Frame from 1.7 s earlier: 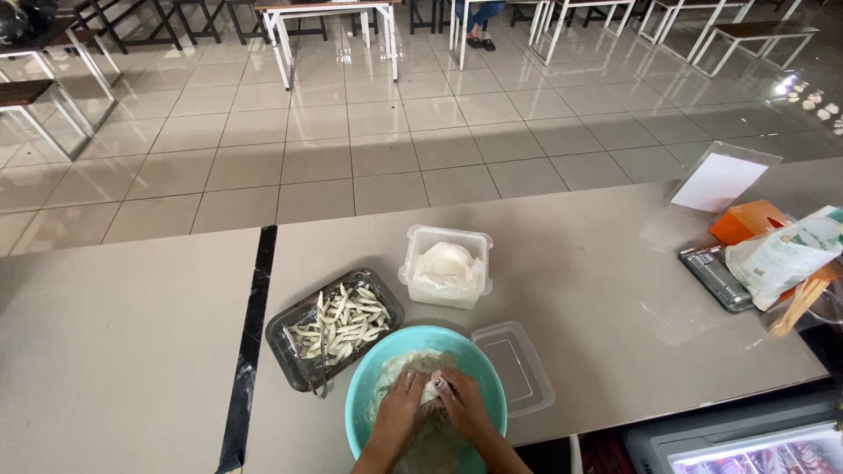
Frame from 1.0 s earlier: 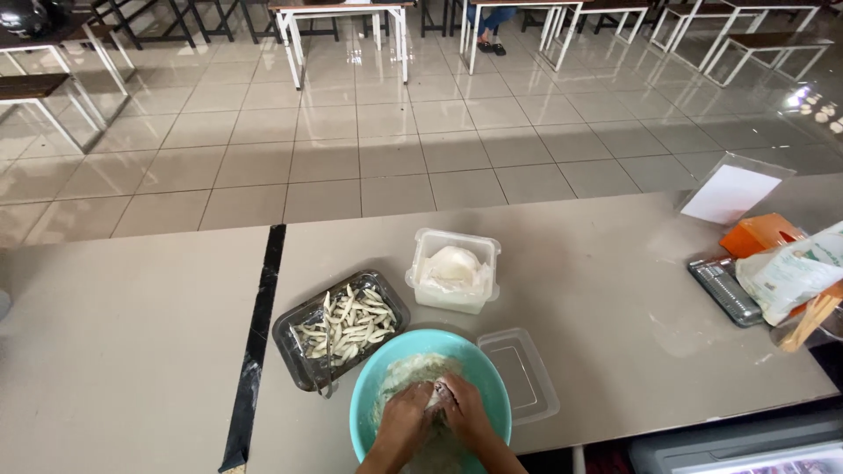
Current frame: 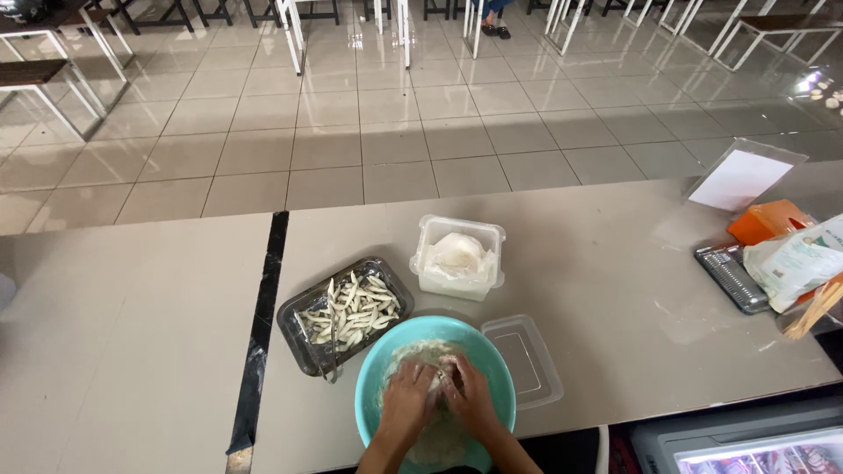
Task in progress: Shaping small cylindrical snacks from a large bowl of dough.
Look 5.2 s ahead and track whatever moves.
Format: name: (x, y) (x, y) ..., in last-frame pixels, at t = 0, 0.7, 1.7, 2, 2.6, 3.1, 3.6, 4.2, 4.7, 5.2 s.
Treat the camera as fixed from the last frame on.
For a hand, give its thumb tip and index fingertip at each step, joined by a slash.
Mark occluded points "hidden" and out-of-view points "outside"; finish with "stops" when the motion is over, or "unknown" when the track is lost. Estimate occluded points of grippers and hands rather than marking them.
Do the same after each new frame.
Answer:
small dough piece: hidden hidden (438, 389) (459, 380) (456, 369) (468, 366) (421, 401) (424, 393) (435, 392) (433, 393)
left hand: (437, 391)/(433, 367) (425, 395)/(430, 371) (426, 385)/(426, 386) (397, 361)/(409, 362) (437, 391)/(425, 361) (429, 377)/(429, 359) (400, 359)/(416, 346) (390, 370)/(423, 342) (387, 372)/(410, 341) (393, 382)/(404, 347)
right hand: (446, 380)/(447, 363) (445, 381)/(443, 372) (436, 403)/(437, 395) (455, 386)/(452, 377) (458, 366)/(450, 361) (471, 364)/(468, 358) (426, 409)/(417, 374) (442, 367)/(446, 325) (446, 353)/(447, 315) (457, 350)/(464, 313)

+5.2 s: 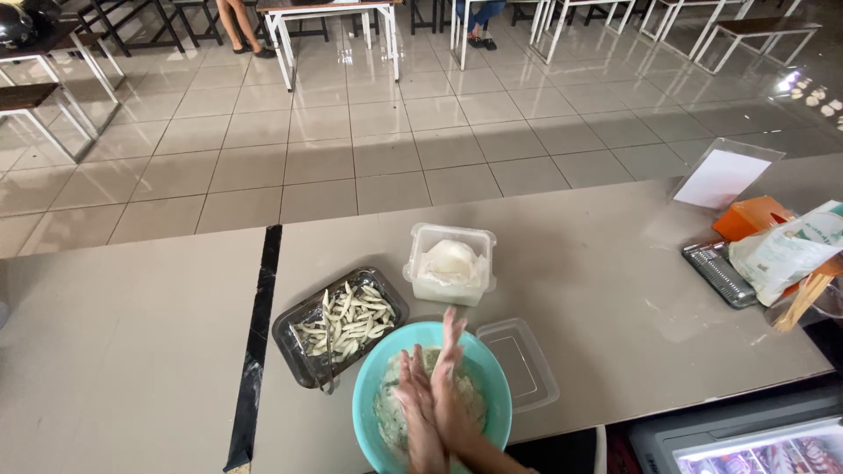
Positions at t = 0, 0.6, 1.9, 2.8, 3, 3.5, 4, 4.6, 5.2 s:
left hand: (390, 387)/(399, 351) (377, 376)/(390, 344) (406, 390)/(425, 376) (423, 388)/(428, 377) (425, 393)/(430, 381) (424, 391)/(429, 382) (426, 399)/(426, 386) stops
right hand: (450, 351)/(457, 314) (450, 360)/(452, 320) (443, 362)/(442, 348) (445, 397)/(439, 380) (446, 397)/(439, 379) (440, 398)/(432, 382) (447, 401)/(437, 386) (447, 401)/(439, 381) (440, 399)/(432, 386)

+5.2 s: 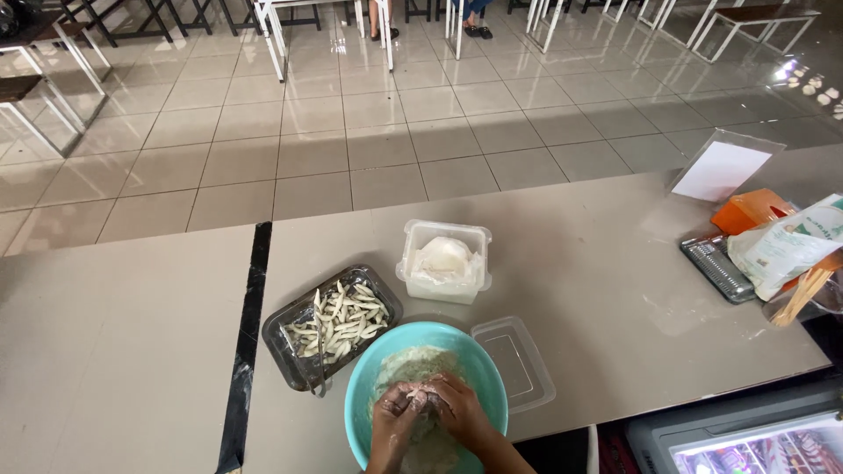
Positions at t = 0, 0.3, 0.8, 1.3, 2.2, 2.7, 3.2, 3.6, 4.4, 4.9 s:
small dough piece: (416, 391) (397, 388) (384, 344) hidden hidden hidden hidden hidden hidden hidden
small dough piece: hidden (436, 374) (444, 374) (397, 396) (421, 391) (418, 391) (418, 383) (368, 338) hidden hidden
left hand: (418, 395)/(422, 388) (403, 387)/(412, 384) (377, 343)/(391, 335) (370, 363)/(399, 333) (389, 374)/(397, 336) (384, 368)/(405, 329) (399, 370)/(431, 354) (338, 352)/(370, 337) (422, 365)/(426, 353) (419, 365)/(421, 352)
right hand: (434, 398)/(426, 385) (441, 396)/(431, 367) (442, 374)/(434, 354) (398, 374)/(407, 336) (427, 350)/(435, 307) (431, 353)/(429, 310) (427, 329)/(436, 290) (428, 368)/(424, 349) (442, 374)/(439, 350) (441, 375)/(440, 351)

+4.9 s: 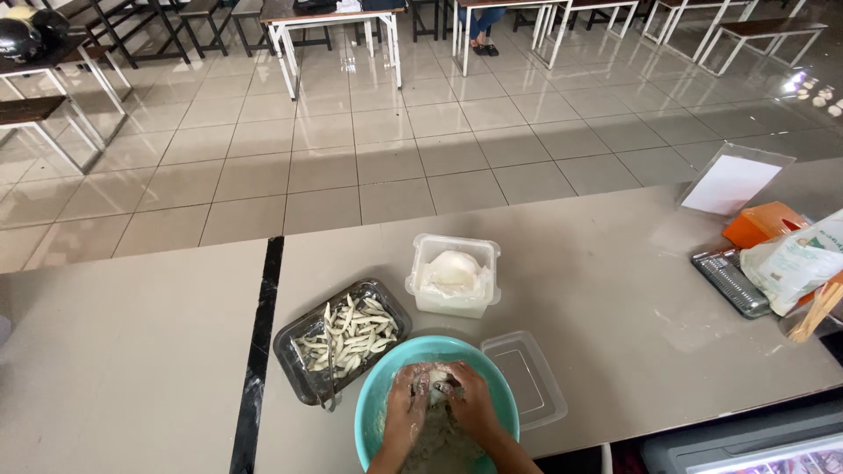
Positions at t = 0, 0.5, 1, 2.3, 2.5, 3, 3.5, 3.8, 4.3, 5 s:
small dough piece: hidden hidden hidden hidden hidden hidden hidden (447, 384) (477, 372) (437, 413)
left hand: (425, 380)/(426, 366) (427, 382)/(422, 367) (443, 408)/(438, 370) (443, 402)/(434, 380) (443, 404)/(433, 382) (432, 390)/(431, 375) (443, 397)/(437, 381) (432, 389)/(438, 381) (412, 386)/(425, 384) (416, 375)/(442, 370)
right hand: (448, 390)/(445, 365) (444, 384)/(447, 368) (448, 381)/(450, 369) (444, 383)/(449, 376) (443, 386)/(446, 385) (447, 381)/(443, 379) (444, 384)/(450, 387) (447, 384)/(447, 387) (480, 373)/(478, 373) (438, 416)/(434, 406)

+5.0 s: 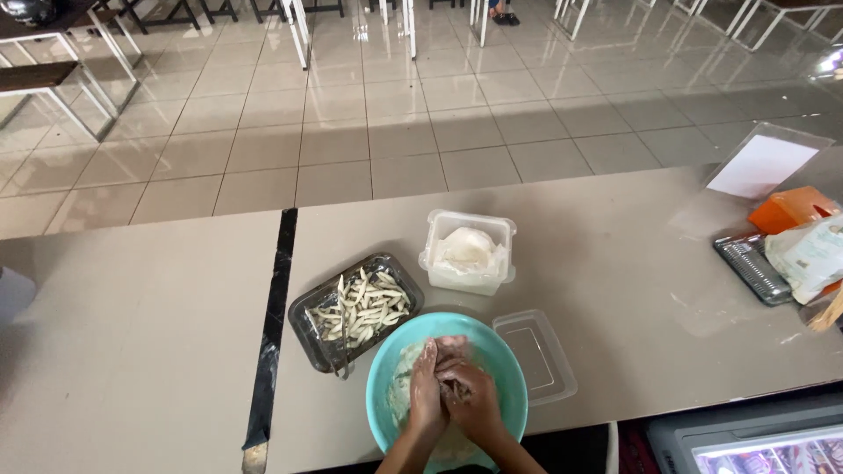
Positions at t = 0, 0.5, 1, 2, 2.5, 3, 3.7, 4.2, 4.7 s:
small dough piece: (447, 382) (430, 382) (438, 370) (452, 376) (447, 372) (428, 379) (439, 376) (436, 365) (415, 355)
left hand: (427, 345)/(452, 341) (405, 345)/(429, 321) (405, 340)/(423, 315) (413, 387)/(423, 348) (414, 357)/(418, 327) (408, 347)/(415, 324) (419, 353)/(430, 328) (422, 344)/(417, 321) (416, 335)/(417, 325)
right hand: (447, 385)/(443, 375) (439, 366)/(450, 325) (453, 338)/(471, 303) (465, 352)/(475, 316) (460, 346)/(468, 311) (452, 361)/(450, 323) (453, 350)/(448, 317) (457, 353)/(435, 340) (450, 363)/(439, 365)

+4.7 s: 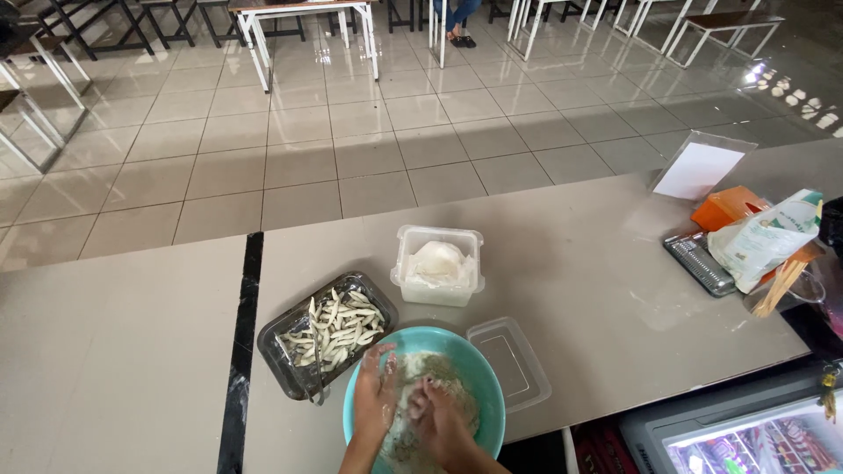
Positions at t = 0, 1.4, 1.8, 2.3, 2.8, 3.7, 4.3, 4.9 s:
left hand: (392, 357)/(392, 347) (406, 387)/(397, 366) (418, 389)/(410, 369) (431, 406)/(425, 379) (424, 399)/(412, 373) (422, 406)/(420, 384) (426, 404)/(425, 386) (408, 392)/(406, 375)
right hand: (428, 382)/(417, 385) (426, 389)/(423, 367) (426, 402)/(418, 378) (428, 395)/(431, 386) (438, 373)/(433, 372) (432, 387)/(431, 389) (430, 392)/(432, 391) (436, 395)/(432, 382)

